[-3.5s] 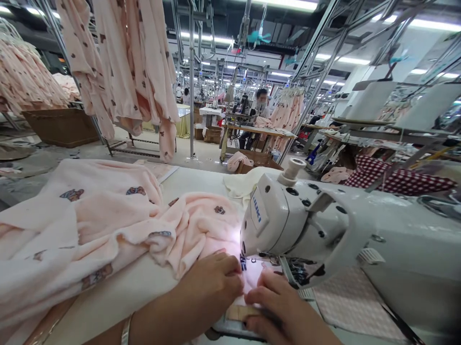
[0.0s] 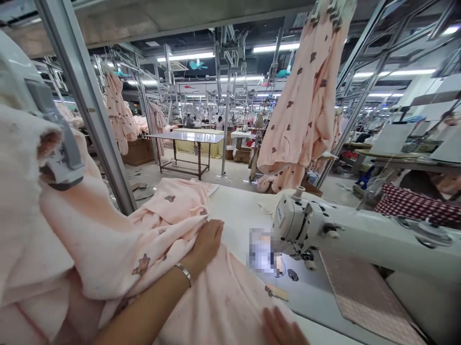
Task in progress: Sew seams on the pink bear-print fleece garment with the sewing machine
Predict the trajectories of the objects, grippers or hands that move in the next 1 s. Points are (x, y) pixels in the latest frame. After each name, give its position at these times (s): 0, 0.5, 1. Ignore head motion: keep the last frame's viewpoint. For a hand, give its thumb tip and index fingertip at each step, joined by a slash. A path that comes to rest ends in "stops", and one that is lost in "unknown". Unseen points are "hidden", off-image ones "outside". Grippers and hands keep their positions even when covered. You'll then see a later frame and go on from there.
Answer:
left hand: (228, 232)/(227, 226) (227, 257)/(228, 255) (227, 273)/(227, 266)

